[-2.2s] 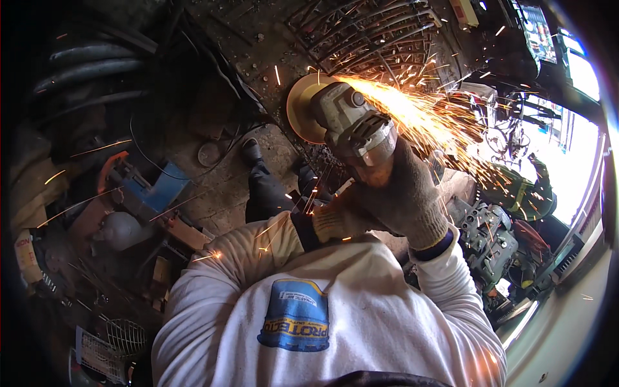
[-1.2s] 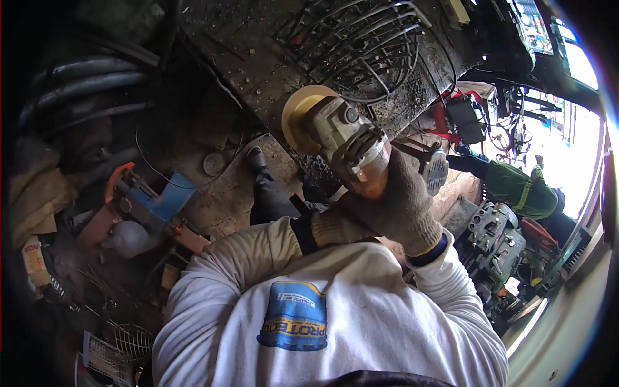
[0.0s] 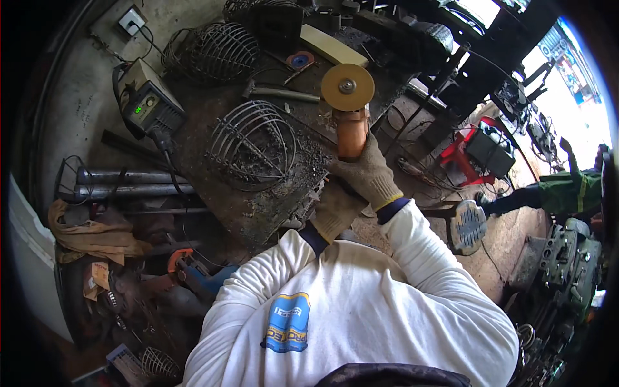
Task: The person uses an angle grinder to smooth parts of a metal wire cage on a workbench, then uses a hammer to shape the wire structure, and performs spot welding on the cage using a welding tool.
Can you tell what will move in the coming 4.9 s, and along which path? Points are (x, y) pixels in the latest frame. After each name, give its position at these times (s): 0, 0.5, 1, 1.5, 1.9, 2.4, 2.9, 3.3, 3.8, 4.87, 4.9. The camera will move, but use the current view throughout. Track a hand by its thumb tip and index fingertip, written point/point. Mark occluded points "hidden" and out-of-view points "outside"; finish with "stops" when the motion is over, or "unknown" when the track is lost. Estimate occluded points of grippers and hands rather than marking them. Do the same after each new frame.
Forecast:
orange angle grinder: (351, 131) (347, 81) (336, 80) stops
metal hammer: (279, 93) (279, 93) (279, 93) (279, 93) (277, 92) (299, 79) (283, 215) (260, 208) (252, 229) (257, 204) (257, 207)
left hand: (374, 187)/(359, 164) (326, 218)/(319, 194) (302, 233)/(288, 216) (296, 233)/(282, 219) (296, 241)/(283, 227) (209, 180)/(205, 175) (237, 119)/(241, 121) (238, 115)/(247, 113) stops
right hand: (331, 163)/(362, 135) (352, 100)/(350, 86) (345, 97)/(351, 86) (303, 104)/(301, 91) (290, 103)/(294, 97) (309, 104)/(306, 97) (297, 225)/(299, 206) (273, 217)/(279, 201) (267, 233)/(270, 217) (267, 214)/(279, 204) (266, 218)/(279, 208)

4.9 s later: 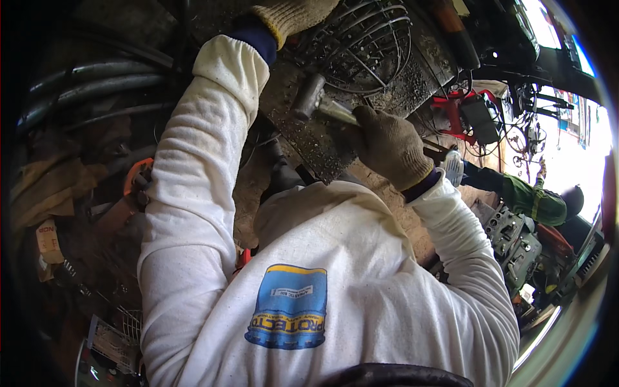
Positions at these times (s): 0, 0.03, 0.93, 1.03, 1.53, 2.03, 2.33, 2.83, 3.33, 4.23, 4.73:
metal hammer: (346, 114) (347, 119) (350, 144) (342, 143) (331, 123) (336, 141) (350, 141) (327, 144) (328, 140) (329, 142) (337, 149)
right hand: (346, 129)/(358, 118) (344, 134)/(358, 123) (349, 154)/(357, 133) (348, 154)/(354, 135) (333, 134)/(351, 127) (327, 154)/(342, 137) (355, 140)/(336, 129) (339, 123)/(317, 121) (331, 127)/(311, 125) (335, 129)/(314, 124) (326, 159)/(344, 135)

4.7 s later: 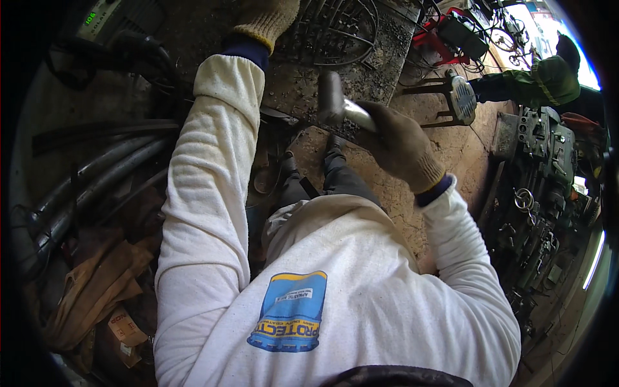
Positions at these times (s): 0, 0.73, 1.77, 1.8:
metal hammer: (362, 116) (347, 89) (419, 135) (419, 134)
left hand: outside outside (285, 78)/(275, 77) (282, 78)/(272, 77)
right hand: (356, 131)/(359, 102) (340, 107)/(351, 92) (419, 141)/(412, 145) (419, 139)/(413, 143)

